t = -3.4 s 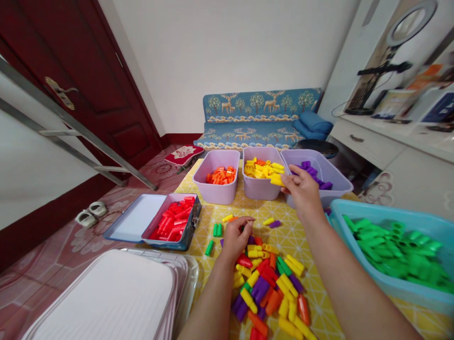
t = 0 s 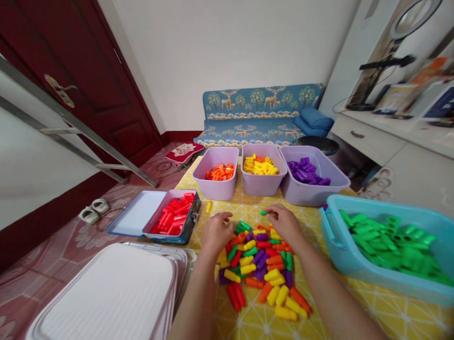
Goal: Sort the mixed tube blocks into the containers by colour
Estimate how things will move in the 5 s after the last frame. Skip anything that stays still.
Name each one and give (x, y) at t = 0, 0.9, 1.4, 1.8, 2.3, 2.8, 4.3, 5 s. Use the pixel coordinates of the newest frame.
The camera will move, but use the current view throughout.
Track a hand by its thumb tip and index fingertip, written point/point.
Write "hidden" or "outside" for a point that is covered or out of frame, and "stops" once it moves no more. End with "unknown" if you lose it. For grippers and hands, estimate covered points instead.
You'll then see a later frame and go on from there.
green tube block: (264, 213) (248, 224) (255, 220) hidden hidden hidden hidden hidden
yellow tube block: hidden hidden hidden (262, 237) (259, 230) (260, 223) hidden hidden
left hand: (234, 221)/(233, 216) (242, 230)/(253, 217) (252, 222)/(251, 213) (250, 222)/(254, 217) (247, 224)/(256, 221) (250, 229)/(255, 214) (234, 210)/(239, 209) (220, 209)/(214, 198)
right hand: (269, 215)/(263, 211) (258, 221)/(252, 216) (257, 225)/(255, 220) (347, 202)/(321, 192) (262, 238)/(255, 223) (259, 224)/(257, 216) (273, 183)/(274, 176) (294, 264)/(299, 241)

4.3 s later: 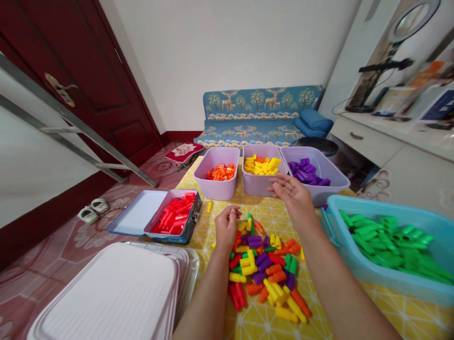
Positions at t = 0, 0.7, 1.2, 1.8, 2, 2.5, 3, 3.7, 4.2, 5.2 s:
pile of mixed tube blocks: (264, 264) (264, 264) (255, 262) (257, 268) stops
yellow tube block: hidden hidden hidden hidden hidden (246, 226) (249, 227) (372, 218) (379, 216) (379, 216)
left hand: (235, 209)/(241, 209) (221, 208)/(216, 198) (241, 219)/(244, 218) (249, 233)/(256, 221) (244, 224)/(249, 216) (242, 221)/(248, 214) (241, 220)/(247, 215) (234, 237)/(239, 231) (252, 230)/(255, 225) (235, 226)/(239, 217)
right hand: (274, 183)/(276, 176) (295, 263)/(300, 241) (264, 231)/(266, 216) (261, 236)/(260, 220) (263, 235)/(259, 224) (256, 229)/(250, 228) (252, 231)/(243, 224) (351, 205)/(343, 199) (256, 225)/(253, 215) (265, 225)/(264, 220)

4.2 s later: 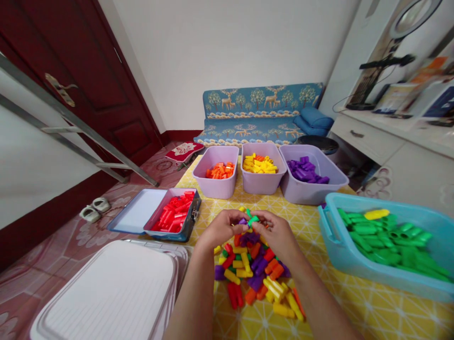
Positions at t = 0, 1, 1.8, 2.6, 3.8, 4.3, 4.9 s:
orange tube block: hidden (235, 220) (221, 172) hidden hidden hidden hidden
orange tube block: (268, 226) (266, 220) (258, 222) hidden hidden hidden hidden
left hand: (250, 228)/(253, 223) (233, 224)/(237, 215) (224, 174)/(216, 165) (243, 242)/(240, 221) (247, 229)/(254, 217) (245, 223)/(250, 217) (246, 225)/(247, 225)
right hand: (254, 223)/(250, 213) (263, 223)/(262, 218) (261, 221)/(258, 217) (276, 255)/(267, 223) (252, 225)/(252, 220) (259, 220)/(258, 222) (256, 224)/(254, 221)

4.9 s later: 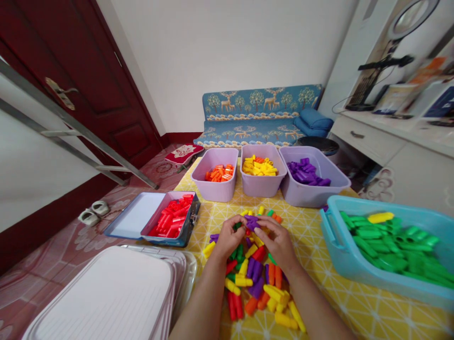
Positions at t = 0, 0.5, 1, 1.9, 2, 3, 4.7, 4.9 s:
yellow tube block: (380, 217) (380, 217) (380, 217) (380, 217) (380, 217) (283, 224) (312, 271) (312, 271)
purple tube block: (251, 223) (253, 220) (357, 204) (373, 221) (373, 221) (373, 221) hidden (328, 216)
left hand: (246, 230)/(247, 229) (246, 223)/(244, 227) (249, 225)/(247, 228) (291, 229)/(294, 221) (316, 232)/(318, 217) (257, 236)/(261, 229) (256, 241)/(255, 227) (256, 242)/(256, 229)
right hand: (257, 229)/(254, 225) (259, 225)/(257, 218) (357, 208)/(348, 207) (348, 231)/(337, 225) (364, 227)/(354, 220) (288, 220)/(284, 223) unknown

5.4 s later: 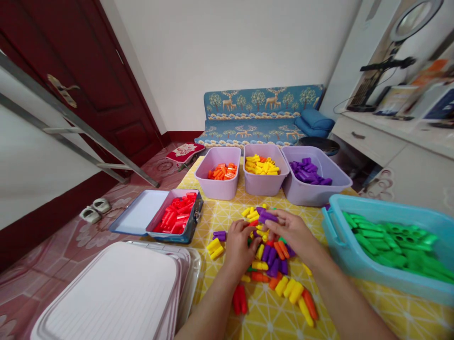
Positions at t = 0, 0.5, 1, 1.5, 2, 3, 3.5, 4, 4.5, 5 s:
purple tube block: (268, 217) (266, 219) (264, 221) (266, 221) (266, 220) (310, 169) hidden hidden hidden hidden
left hand: (258, 238)/(258, 229) (259, 238)/(258, 230) (257, 234)/(256, 226) (221, 249)/(225, 232) (242, 226)/(249, 213) (243, 220)/(247, 213) (248, 228)/(258, 215) (256, 224)/(258, 215) (257, 219)/(257, 214) (259, 222)/(258, 215)
right hand: (267, 217)/(264, 211) (265, 209)/(257, 202) (270, 221)/(264, 217) (273, 224)/(268, 218) (274, 223)/(270, 216) (313, 171)/(317, 173) (267, 224)/(263, 213) (262, 225)/(258, 214) (263, 221)/(261, 212) (263, 219)/(261, 213)

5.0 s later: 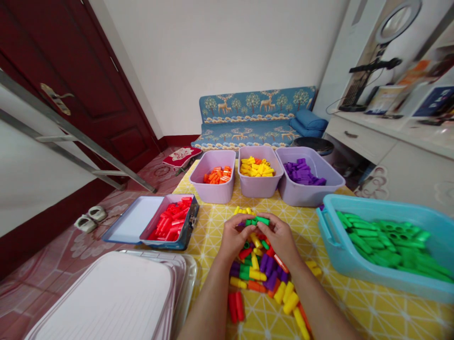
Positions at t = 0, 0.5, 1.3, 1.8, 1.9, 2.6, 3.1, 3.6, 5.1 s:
green tube blocks: (258, 222) (247, 220) (255, 222) (262, 226) (264, 226) (313, 181) hidden hidden hidden
left hand: (255, 226)/(254, 219) (249, 222)/(246, 215) (253, 223)/(250, 208) (257, 229)/(256, 228) (259, 230)/(260, 227) (240, 217)/(246, 220) (239, 221)/(237, 219) (246, 236)/(248, 223) (247, 222)/(249, 222)
right hand: (259, 223)/(257, 216) (254, 226)/(254, 222) (256, 223)/(253, 219) (254, 223)/(253, 219) (256, 222)/(255, 221) (328, 170)/(320, 158) (282, 256)/(280, 231) (266, 261)/(262, 230) (257, 236)/(252, 233)

